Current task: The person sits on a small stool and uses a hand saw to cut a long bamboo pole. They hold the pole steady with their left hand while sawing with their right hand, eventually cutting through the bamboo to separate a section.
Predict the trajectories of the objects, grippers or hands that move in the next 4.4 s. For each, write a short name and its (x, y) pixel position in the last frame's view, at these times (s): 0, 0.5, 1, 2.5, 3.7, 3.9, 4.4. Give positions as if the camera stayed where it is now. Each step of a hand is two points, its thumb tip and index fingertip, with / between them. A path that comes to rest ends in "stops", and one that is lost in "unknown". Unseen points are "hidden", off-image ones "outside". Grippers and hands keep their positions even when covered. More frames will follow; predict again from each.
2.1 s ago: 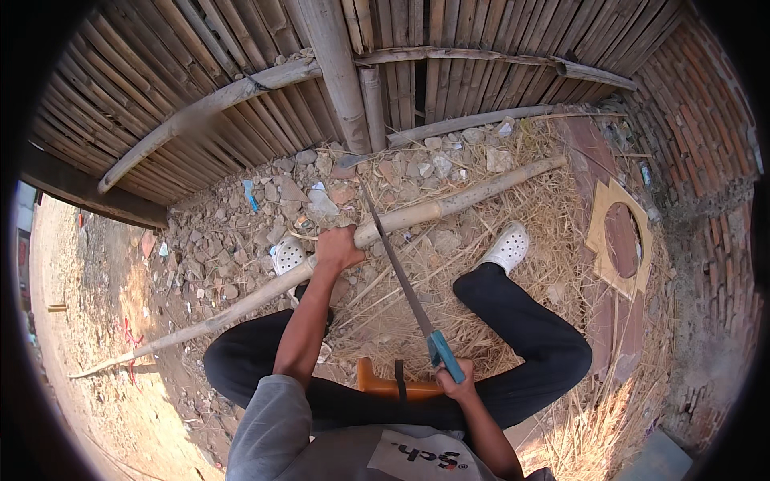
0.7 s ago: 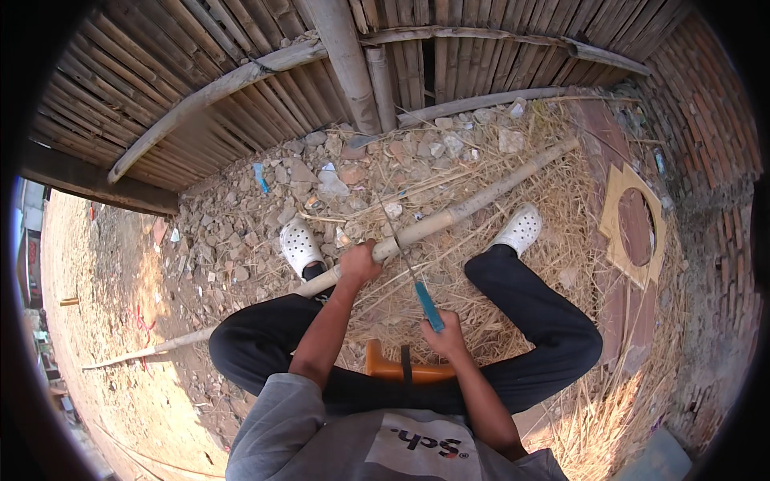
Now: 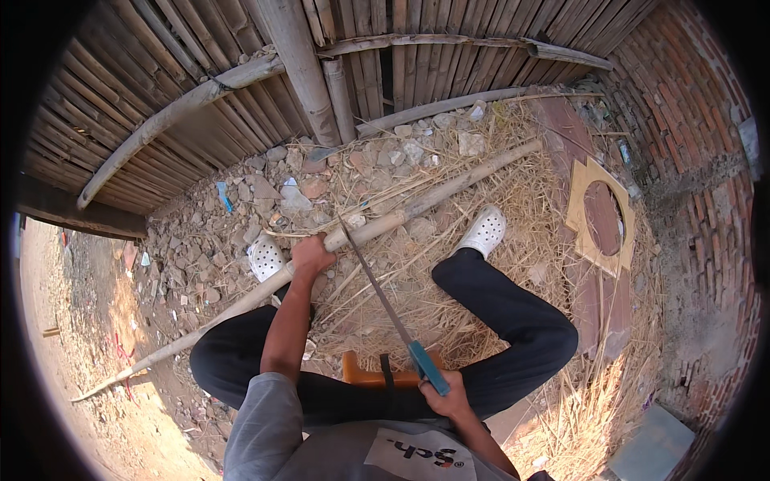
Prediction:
hand saw with teal handle: (397, 322) (406, 323) (393, 286) (361, 279) (370, 280) (366, 274) (353, 250)
long tapered bamboo pole: (241, 307) (246, 311) (276, 308) (243, 346) (232, 338) (227, 333) (226, 343)
short thick bamboo section: (451, 188) (453, 194) (452, 203) (444, 208) stops
left hand: (334, 253)/(328, 241) (336, 262)/(333, 251) (345, 276)/(340, 273) (340, 277)/(337, 253) (338, 260)/(324, 250) (331, 249)/(318, 243) (332, 257)/(318, 247)
right hand: (414, 372)/(417, 373) (438, 386)/(440, 389) (416, 345)/(415, 348) (373, 324)/(377, 331) (379, 327)/(381, 330) (376, 326)/(377, 329) (359, 299)/(360, 302)

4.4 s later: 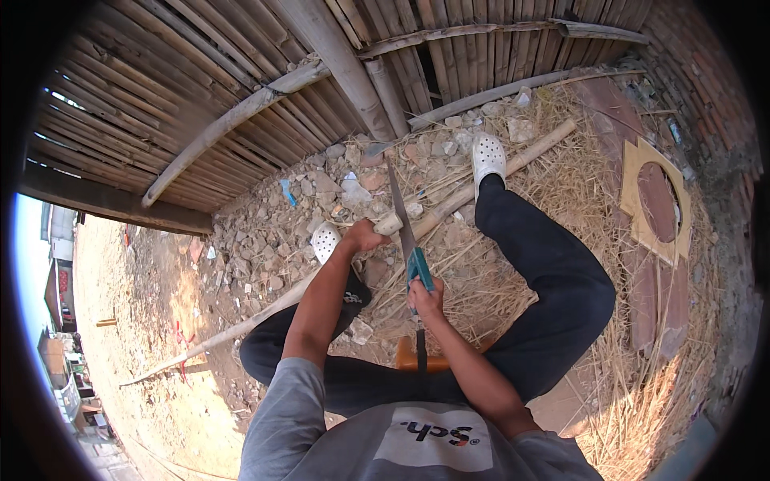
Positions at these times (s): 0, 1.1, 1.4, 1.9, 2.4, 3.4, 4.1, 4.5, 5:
hand saw with teal handle: (407, 234) (420, 229) (422, 260) (451, 227) (598, 262) (600, 209) (579, 219) (561, 218) (557, 227)
long tapered bamboo pole: (277, 308) (276, 313) (275, 308) (241, 306) (245, 335) (231, 338) stops
short thick bamboo section: (490, 178) (490, 178) (490, 178) (490, 178) (490, 178) (486, 154) (242, 262) (302, 269) (323, 261)
left hand: (388, 243)/(376, 236) (389, 250)/(371, 244) (385, 237)/(369, 233) (338, 247)/(332, 231) (378, 278)/(378, 261) (412, 218)/(401, 206) (203, 330)/(188, 317) (263, 329)/(254, 320) (334, 293)/(325, 272)
right hand: (413, 282)/(414, 285) (432, 278)/(433, 282) (434, 308)/(437, 313) (467, 297)/(467, 300) (586, 355)/(585, 356) (581, 297)/(582, 299) (579, 286)/(577, 288) (567, 277)/(567, 277) (568, 279)/(565, 281)

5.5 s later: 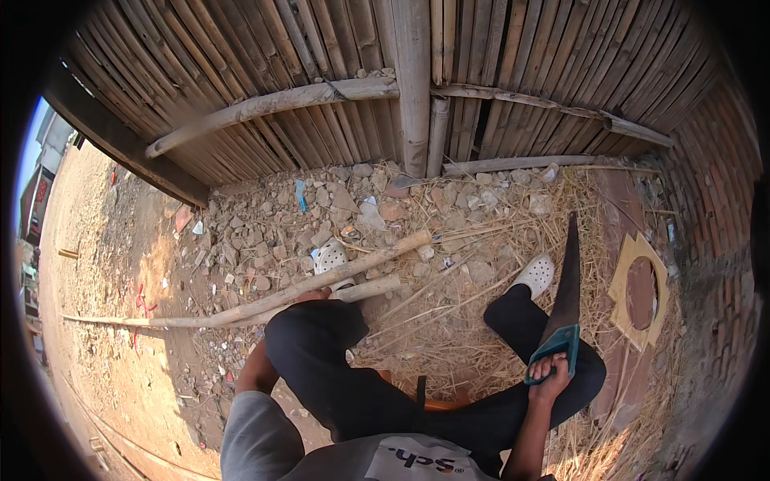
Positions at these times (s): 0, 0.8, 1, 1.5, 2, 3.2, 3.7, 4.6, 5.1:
hand saw with teal handle: (564, 307) (564, 305) (556, 305) (564, 321) (564, 315) (586, 342) stops
long tapered bamboo pole: (235, 321) (288, 260) (338, 265) (376, 270) (317, 289) stops
short thick bamboo section: (325, 279) (325, 279) (325, 279) (325, 279) (339, 295) (377, 276) (405, 271) (515, 236) (476, 245)
left hand: (328, 312)/(323, 297) (466, 205)/(469, 178) (522, 208)/(524, 186) (498, 241)/(510, 216) (383, 309)/(383, 275) (454, 276)/(457, 257) (478, 279)/(480, 251) (465, 296)/(468, 229) (362, 297)/(355, 276)
right hand: (559, 355)/(558, 356) (556, 360)/(555, 363) (551, 362)/(549, 364) (557, 369)/(557, 372) (558, 363)/(558, 367) (515, 403)/(517, 404) (561, 384)/(561, 383) (482, 247)/(477, 247) (499, 232)/(492, 237)

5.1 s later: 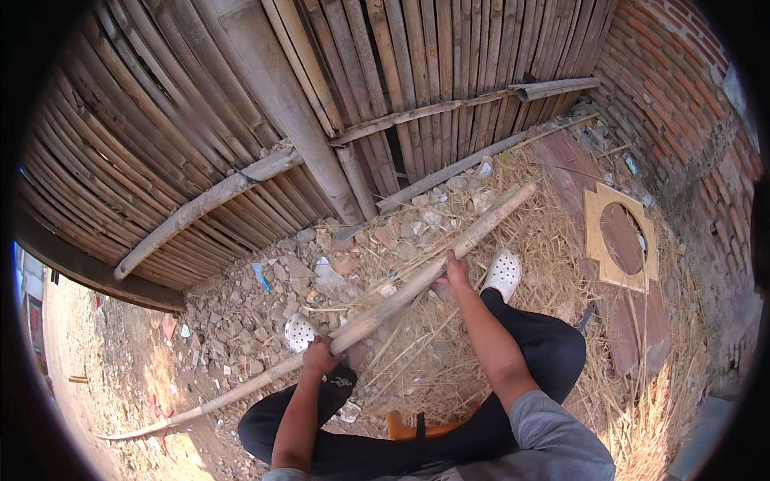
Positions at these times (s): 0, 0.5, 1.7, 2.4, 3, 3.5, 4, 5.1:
long tapered bamboo pole: (301, 360) (310, 356) (297, 359) (290, 363) (284, 367) (287, 366) (292, 364) (313, 352)
short thick bamboo section: (436, 267) (428, 272) (420, 280) (420, 279) (419, 282) (426, 280) (422, 279) (680, 229)
left hand: (342, 356)/(330, 339) (343, 357)/(333, 342) (322, 350)/(312, 338) (332, 349)/(318, 341) (337, 346)/(321, 340) stops
right hand: (447, 248)/(444, 255) (446, 250)/(448, 258) (442, 252)/(447, 258) (445, 249)/(450, 256) (450, 247)/(454, 254) (455, 245)/(462, 251) (452, 245)/(459, 253) (703, 200)/(708, 197)

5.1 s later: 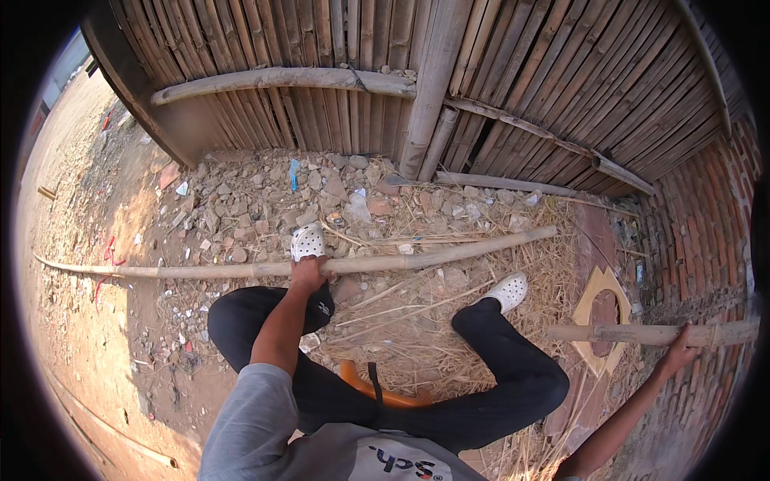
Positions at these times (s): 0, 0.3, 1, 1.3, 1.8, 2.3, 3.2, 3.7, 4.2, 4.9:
hand saw with teal handle: hidden hidden (552, 366) (552, 366) (552, 366) (552, 365) (627, 385) (427, 313) (428, 312) (422, 319)
long tapered bamboo pole: (313, 267) (310, 268) (332, 270) (345, 270) (380, 269) (373, 274) (345, 269) (337, 271) (345, 272) (345, 271)
short thick bamboo section: (662, 335) (654, 405) (482, 453) (494, 458) stops
left hand: (334, 275)/(326, 259) (333, 274)/(326, 259) (322, 273)/(314, 258) (314, 272)/(310, 257) (370, 270)/(364, 253) (385, 277)/(374, 262) stops
right hand: (690, 323)/(693, 325) (653, 396)/(660, 400) (437, 461)/(447, 466) (427, 478)/outside (451, 419)/(445, 416) (443, 419)/(444, 421) (561, 421)/(560, 429) (413, 347)/(416, 349) (406, 352)/(407, 351) (402, 357)/(402, 354)

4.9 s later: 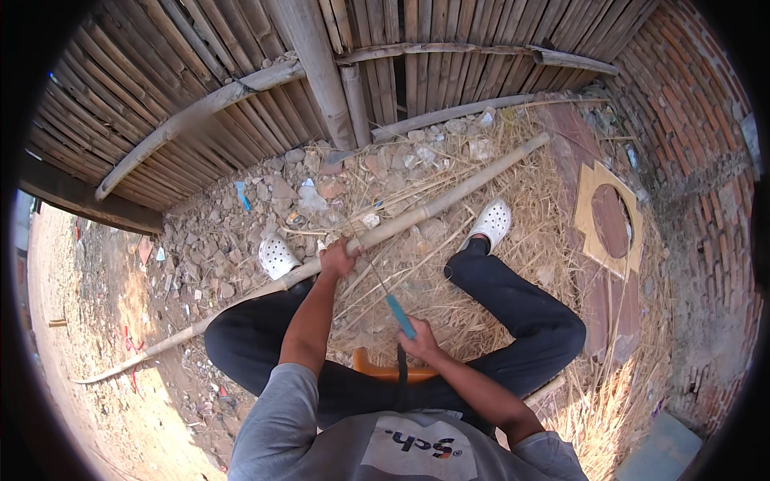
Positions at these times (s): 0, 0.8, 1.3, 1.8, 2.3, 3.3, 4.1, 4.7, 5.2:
hand saw with teal handle: (387, 292) (384, 279) (377, 285) (371, 289) (374, 283) (366, 276) (365, 269) (365, 268) (379, 268)
short thick bamboo section: (535, 397) (535, 397) (535, 397) (535, 397) (580, 398) (455, 215) (451, 201) (460, 197) (457, 195)
left hand: (361, 250)/(347, 241) (384, 304)/(374, 303) (371, 304)/(370, 306) (371, 301)/(369, 304) (370, 303)/(367, 305) (370, 313)/(370, 312) (375, 314)/(373, 313) (380, 314)/(377, 313) (386, 317)/(380, 316)
right hand: (399, 331)/(399, 327) (376, 347)/(379, 334) (532, 396)/(538, 397) (466, 415)/(474, 423) (558, 395)/(559, 395) (454, 200)/(465, 200) (465, 183)/(474, 190) stops

